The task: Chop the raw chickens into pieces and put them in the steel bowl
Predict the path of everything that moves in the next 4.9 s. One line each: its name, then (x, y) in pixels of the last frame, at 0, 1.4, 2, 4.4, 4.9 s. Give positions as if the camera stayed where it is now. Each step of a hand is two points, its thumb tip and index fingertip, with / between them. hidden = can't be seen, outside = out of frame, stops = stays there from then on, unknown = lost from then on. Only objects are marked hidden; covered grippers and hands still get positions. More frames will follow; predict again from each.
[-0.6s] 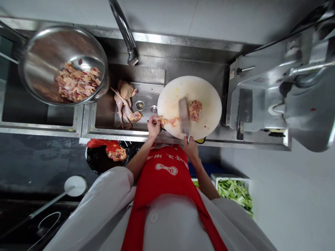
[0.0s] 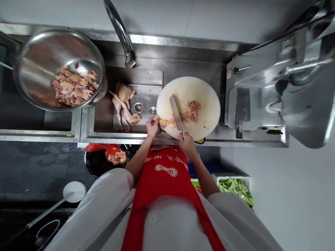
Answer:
steel cleaver: (176, 114) (194, 95) (185, 105) (233, 129) (224, 130)
pile of chopped chicken: (186, 116) (194, 115) stops
right hand: (181, 133)/(182, 135) (195, 126)/(196, 128) (189, 122)/(189, 126) (223, 146)/(219, 151) (218, 152)/(215, 157)

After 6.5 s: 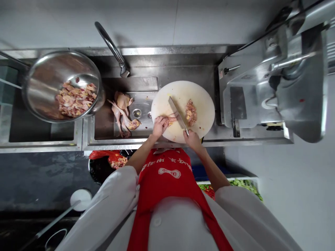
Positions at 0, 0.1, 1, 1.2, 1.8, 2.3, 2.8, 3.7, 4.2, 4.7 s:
steel cleaver: (177, 114) (181, 120) (175, 112) (177, 116) (175, 104) (180, 129) (184, 104) (177, 109) (162, 115) (160, 106)
thick chunk of chicken meat: (169, 120) (169, 123) (169, 121) (168, 121) (167, 123) (169, 122) (165, 124) stops
left hand: (168, 124)/(169, 122) (168, 125)/(169, 122) (170, 124)/(170, 122) (175, 124)/(176, 123) (156, 123)/(156, 123) (172, 124)/(174, 123) (161, 125)/(161, 123) (163, 128)/(161, 124) (168, 129)/(168, 126) (167, 131)/(167, 127)
right hand: (184, 134)/(185, 137) (188, 136)/(189, 140) (180, 130)/(182, 133) (183, 137)/(185, 139) (181, 130)/(183, 132) (184, 143)/(186, 146) (180, 130)/(183, 130) (184, 128)/(186, 130) (171, 133)/(174, 134) (168, 124)/(170, 126)

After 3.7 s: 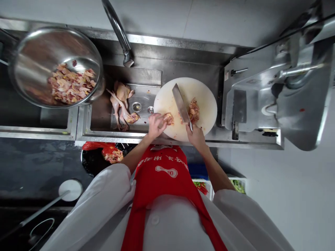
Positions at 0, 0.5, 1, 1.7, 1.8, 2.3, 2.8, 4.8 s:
steel cleaver: (181, 104) (165, 109) (163, 100) (165, 108) (164, 108) (166, 112) (203, 104) (161, 102)
chicken leg with foot: (128, 116) (128, 116) (128, 116) (128, 116) (128, 116) (128, 116) hidden (118, 116)
left hand: (165, 123)/(163, 119) (169, 125)/(170, 121) (168, 126)/(169, 122) (166, 122)/(166, 120) (167, 126)/(167, 121) (164, 125)/(166, 123) (174, 119)/(171, 111) (109, 113)/(113, 113)
right hand: (187, 124)/(188, 127) (173, 128)/(175, 130) (171, 119)/(172, 121) (171, 127)/(173, 130) (171, 125)/(173, 127) (173, 133)/(175, 136) (202, 126)/(202, 132) (156, 124)/(160, 132)

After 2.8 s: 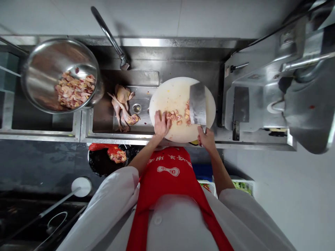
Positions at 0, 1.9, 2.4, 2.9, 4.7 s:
steel cleaver: (198, 105) (154, 104) (169, 119) (173, 118) (197, 117)
chicken leg with foot: hidden (113, 118) hidden hidden (173, 116)
left hand: (170, 120)/(167, 113) (109, 116)/(113, 115) unknown
right hand: (198, 127)/(198, 133) (150, 126)/(155, 134) (161, 137)/(161, 146) (167, 138)/(169, 143) (199, 136)/(196, 135)

